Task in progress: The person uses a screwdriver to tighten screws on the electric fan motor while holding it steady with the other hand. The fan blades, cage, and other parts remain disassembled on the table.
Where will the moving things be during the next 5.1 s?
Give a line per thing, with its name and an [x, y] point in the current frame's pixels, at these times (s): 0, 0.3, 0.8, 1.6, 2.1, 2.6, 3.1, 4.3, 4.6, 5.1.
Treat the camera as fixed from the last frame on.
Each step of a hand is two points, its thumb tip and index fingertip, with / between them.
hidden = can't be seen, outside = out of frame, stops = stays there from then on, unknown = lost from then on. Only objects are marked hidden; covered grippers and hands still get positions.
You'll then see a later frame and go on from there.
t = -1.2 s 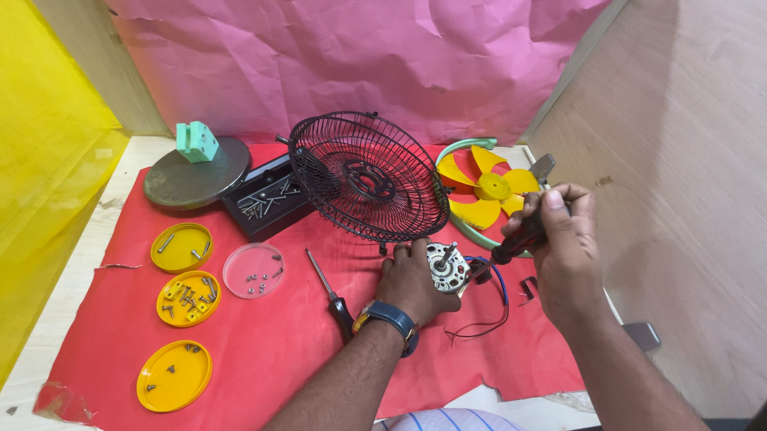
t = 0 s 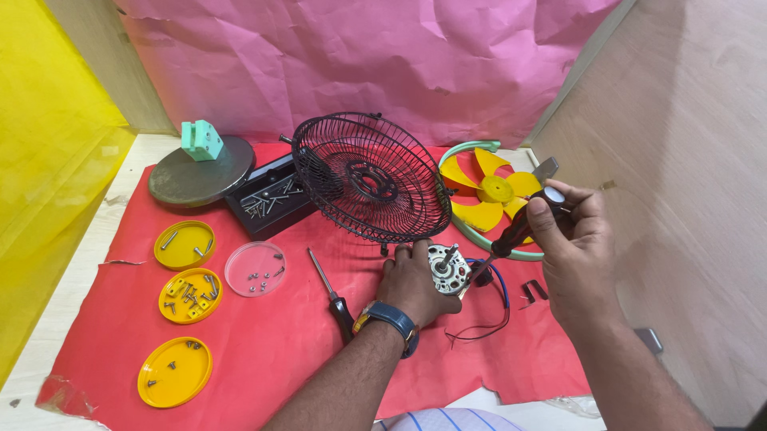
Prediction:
right hand: [538, 203]/[548, 186] [547, 205]/[541, 191] [529, 206]/[553, 196] [518, 213]/[528, 182] [531, 207]/[543, 200] [549, 199]/[547, 188] [536, 211]/[566, 209] [537, 211]/[545, 196] [530, 214]/[531, 191] [536, 213]/[534, 191]

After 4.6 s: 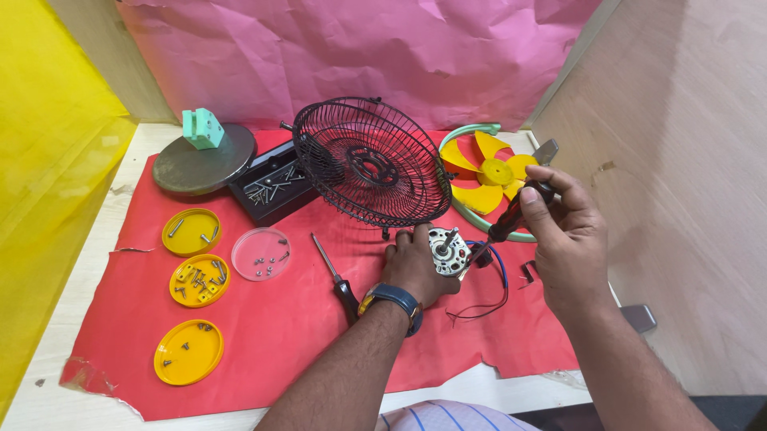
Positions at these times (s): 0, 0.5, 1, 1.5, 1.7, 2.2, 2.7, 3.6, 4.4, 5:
black-handled screwdriver with silver end cap: [505, 225] [508, 225] [521, 233] [513, 218] [516, 223] [522, 223] [501, 223] [493, 221] [495, 234] [504, 232]
right hand: [529, 195]/[531, 173] [535, 194]/[533, 173] [542, 199]/[568, 185] [541, 192]/[542, 166] [543, 183]/[543, 176] [549, 179]/[564, 175] [521, 186]/[534, 163] [531, 189]/[522, 170] [504, 190]/[526, 186] [529, 189]/[545, 187]

